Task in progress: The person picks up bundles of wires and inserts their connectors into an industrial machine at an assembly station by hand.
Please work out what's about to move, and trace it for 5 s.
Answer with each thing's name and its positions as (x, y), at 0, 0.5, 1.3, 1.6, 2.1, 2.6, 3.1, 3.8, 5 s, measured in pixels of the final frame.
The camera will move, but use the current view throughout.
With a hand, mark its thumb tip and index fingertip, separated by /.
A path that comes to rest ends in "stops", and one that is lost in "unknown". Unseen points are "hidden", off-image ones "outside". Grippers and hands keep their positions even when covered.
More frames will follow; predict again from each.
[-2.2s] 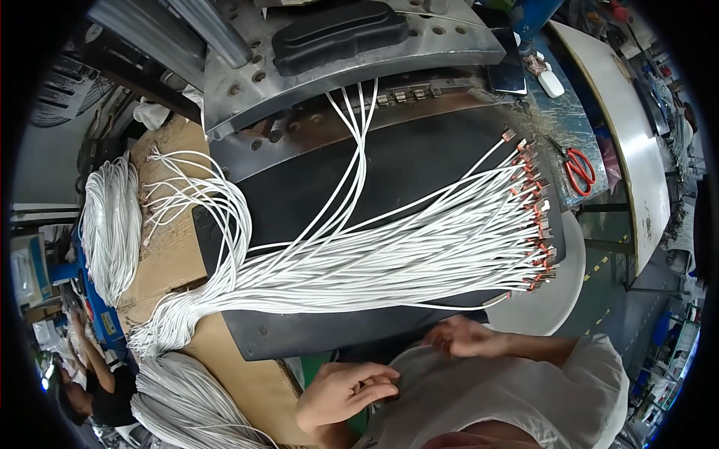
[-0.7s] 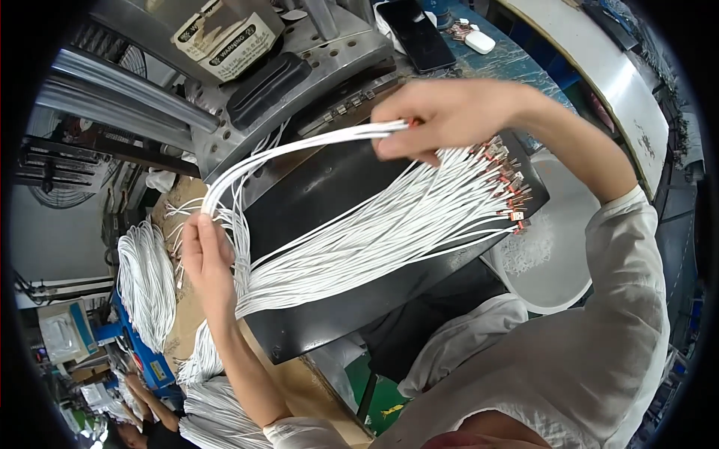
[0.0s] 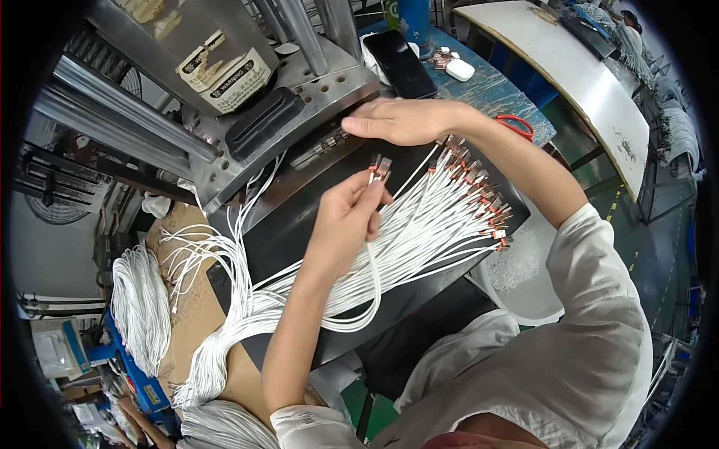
metal connector jig bar: (328, 144) (344, 168) (348, 157) (342, 176) (349, 182) (357, 180) (349, 185) (359, 171) hidden
bunch of four white cables: (244, 211) (244, 211) (244, 211) (244, 211) (244, 211) (244, 211) (244, 211) (241, 211) (194, 249)
bunch of four white cables: (374, 275) (374, 279) (378, 277) (380, 274) (384, 276) (390, 274) (393, 271) (395, 248) (395, 248)
left hand: (382, 180)/(392, 185) (368, 205)/(367, 195) (364, 202)/(366, 203) (364, 199)/(362, 201) (359, 206)/(357, 206) (368, 207)/(365, 199) (358, 208)/(353, 206) (294, 151)/(287, 134) (169, 288)/(145, 283)
right hand: (350, 144)/(350, 131) (359, 173)/(366, 164) (361, 153)/(363, 172) (358, 166)/(361, 182) (360, 183)/(359, 183) (371, 192)/(362, 178) (368, 185)/(354, 172) (295, 88)/(290, 78) (316, 173)/(320, 172)

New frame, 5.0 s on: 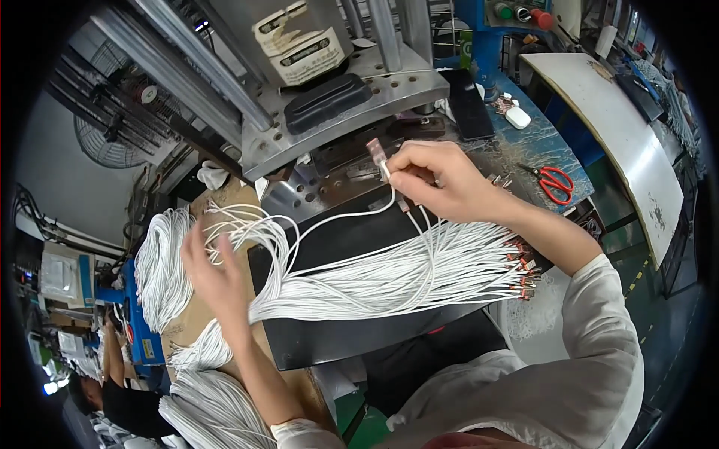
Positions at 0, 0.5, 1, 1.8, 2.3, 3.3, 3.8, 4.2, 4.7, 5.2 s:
bunch of four white cables: (434, 256) (434, 256) (434, 256) (419, 234) (370, 213) (374, 205) stops
single white cable: (354, 213) (363, 202) (387, 207) (299, 225) stops
left hand: (220, 236)/(197, 224) (357, 189)/(354, 179) (377, 188)/(371, 179) (454, 230)/(429, 224) (378, 148)/(369, 156) (350, 351)/(364, 344) (353, 348)/(353, 339) (404, 336)/(399, 326) (413, 343)/(411, 329) (408, 337)/(399, 323)
right hand: (391, 171)/(393, 171) (382, 200)/(375, 189) (399, 195)/(401, 187) (428, 178)/(418, 171) (388, 95)/(384, 80) (499, 301)/(483, 295) (501, 294)/(478, 292) (440, 324)/(434, 311) (449, 350)/(442, 342) (421, 334)/(414, 322)

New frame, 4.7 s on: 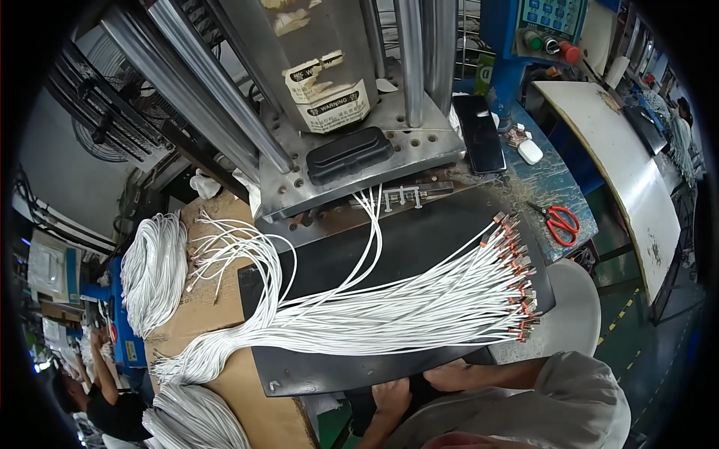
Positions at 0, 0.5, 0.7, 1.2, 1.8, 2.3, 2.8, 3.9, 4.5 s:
metal connector jig bar: (404, 194) (404, 194) (404, 194) (404, 194) (404, 194) (404, 194) (404, 194) (405, 207) (394, 220)
bunch of four white cables: (374, 238) (374, 238) (374, 238) (313, 240) (308, 247) stops
bunch of four white cables: hidden hidden hidden hidden (380, 288) (387, 274) (423, 243) (403, 317) (404, 313)
translucent plastic molding runner: (401, 196) (401, 196) (401, 196) (401, 196) (540, 314) hidden hidden hidden hidden
left hand: (404, 375)/(402, 361) (399, 369)/(390, 355) (418, 408)/(415, 394) (326, 265)/(336, 248) (368, 295)/(363, 282) (357, 294)/(351, 281) (378, 262)/(376, 273) (414, 262)/(413, 257) (404, 249)/(407, 247)
right hand: (440, 383)/(433, 374) (412, 368)/(406, 356) (388, 381)/(384, 368) (426, 327)/(421, 306) (469, 276)/(459, 249) (433, 270)/(438, 262) (504, 205)/(501, 211) (410, 213)/(412, 225) (407, 225)/(402, 232)

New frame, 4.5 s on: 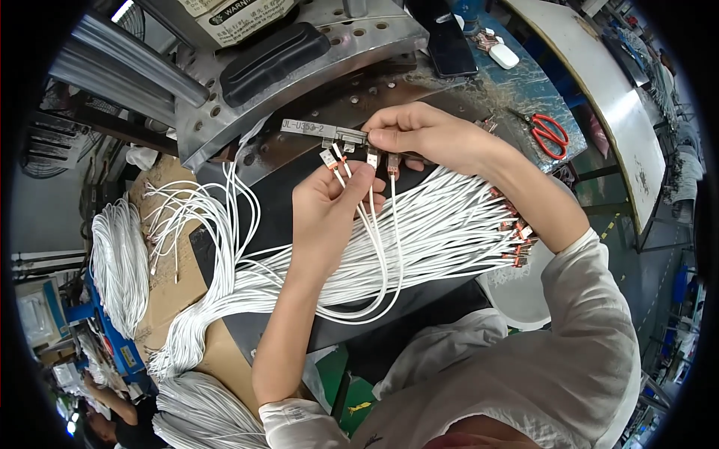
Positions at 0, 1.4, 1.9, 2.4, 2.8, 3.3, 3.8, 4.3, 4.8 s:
metal connector jig bar: hidden hidden hidden (315, 118) (348, 108) stops
metal connector jig bar: (351, 136) (370, 140) (370, 140) (370, 140) (369, 144) hidden hidden hidden hidden
bunch of four white cables: (236, 189) (236, 189) (233, 166) (175, 202) (196, 199) stops
bunch of four white cables: (382, 256) (405, 227) (405, 227) (405, 227) (398, 212) (324, 186) (330, 180) (320, 164) (320, 164)
left hand: (369, 171)/(372, 169) (324, 156)/(313, 131) (310, 95)/(305, 85) (141, 225)/(133, 212) (441, 212)/(413, 188) (331, 94)/(319, 106) (323, 95)/(308, 102) (353, 163)/(321, 137) (331, 342)/(336, 325)
right hand: (368, 139)/(364, 150) (363, 98)/(344, 76) (329, 38)/(324, 26) (362, 108)/(360, 94) (424, 123)/(413, 107) (329, 41)/(323, 24) (315, 51)/(307, 27) (325, 61)/(319, 41) (471, 289)/(467, 276)

